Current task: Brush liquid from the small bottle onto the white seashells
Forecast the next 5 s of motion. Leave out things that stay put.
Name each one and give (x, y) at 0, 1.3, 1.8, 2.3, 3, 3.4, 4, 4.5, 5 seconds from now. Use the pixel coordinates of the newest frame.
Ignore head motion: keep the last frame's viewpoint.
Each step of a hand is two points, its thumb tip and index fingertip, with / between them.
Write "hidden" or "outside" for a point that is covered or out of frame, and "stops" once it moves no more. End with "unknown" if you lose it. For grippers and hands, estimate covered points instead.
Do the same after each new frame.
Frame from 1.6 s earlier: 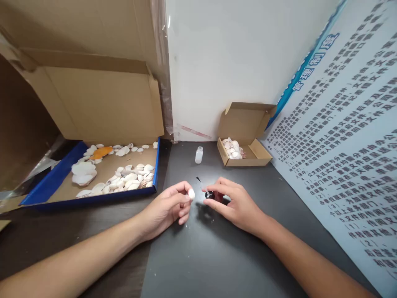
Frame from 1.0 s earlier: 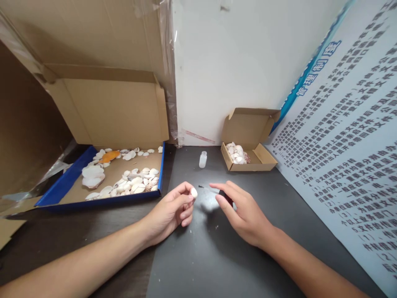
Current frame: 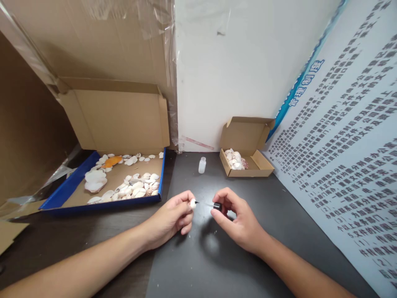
small white seashell: (193, 203) (195, 203) (195, 204) (196, 207) (198, 207) stops
left hand: (198, 204)/(191, 205) (198, 205)/(193, 206) (200, 206)/(195, 208) (202, 210)/(195, 210) (204, 210)/(197, 210) (204, 210)/(197, 211) stops
right hand: (214, 210)/(216, 206) (215, 212)/(219, 208) (219, 209)/(220, 206) (217, 209)/(221, 204) (220, 209)/(224, 205) (220, 210)/(224, 206) (220, 210)/(225, 205) stops

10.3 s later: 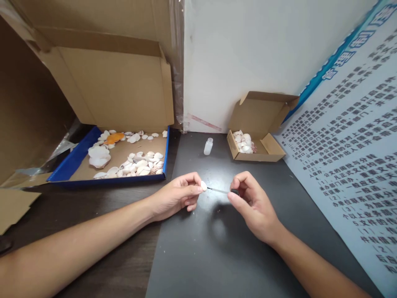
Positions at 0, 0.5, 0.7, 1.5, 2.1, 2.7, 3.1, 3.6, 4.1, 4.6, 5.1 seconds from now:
small white seashell: (203, 186) (203, 188) (203, 189) (204, 190) (204, 191) (205, 193) (206, 192) (206, 195) stops
left hand: (206, 190)/(200, 189) (207, 191)/(200, 191) (206, 191)/(200, 192) (207, 193)/(201, 192) (208, 195)/(201, 195) (209, 196)/(201, 197) (211, 195)/(203, 197) (212, 196)/(204, 199) stops
right hand: (228, 192)/(234, 192) (226, 191)/(233, 191) (225, 192)/(232, 190) (229, 187)/(235, 189) (226, 191)/(228, 187) (228, 190)/(228, 187) (230, 190)/(231, 188) (232, 190)/(233, 189) (231, 193)/(233, 192) (229, 194)/(231, 193) (229, 195)/(229, 193)

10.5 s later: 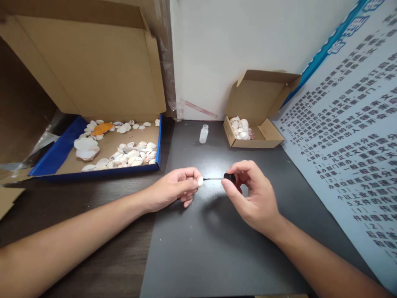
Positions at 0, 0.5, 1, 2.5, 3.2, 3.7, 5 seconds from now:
black bottle cap with brush: (221, 178) (221, 178) (221, 180) (217, 182) (217, 185) (219, 186) (224, 179)

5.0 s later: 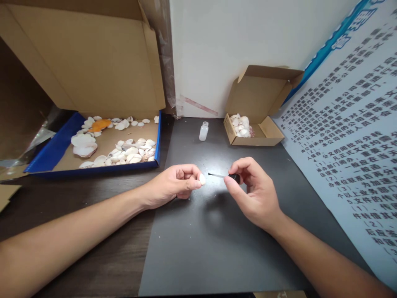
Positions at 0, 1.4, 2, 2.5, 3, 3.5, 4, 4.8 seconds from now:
small white seashell: (202, 179) (198, 177) (199, 177) (198, 176) (198, 177) (198, 177) (197, 178) (150, 156)
black bottle cap with brush: (225, 176) (222, 179) (220, 179) (220, 178) (220, 179) (219, 179) (220, 177) (216, 181)
left hand: (206, 183)/(200, 185) (204, 184)/(194, 181) (204, 182)/(195, 181) (204, 182)/(195, 180) (202, 183)/(192, 182) (201, 182)/(192, 181) (202, 183)/(193, 181) (149, 159)/(146, 161)
right hand: (227, 179)/(232, 178) (223, 182)/(231, 181) (224, 179)/(229, 178) (224, 178)/(229, 171) (222, 178)/(227, 176) (222, 178)/(225, 175) (223, 177)/(226, 176) (225, 177)/(226, 179)

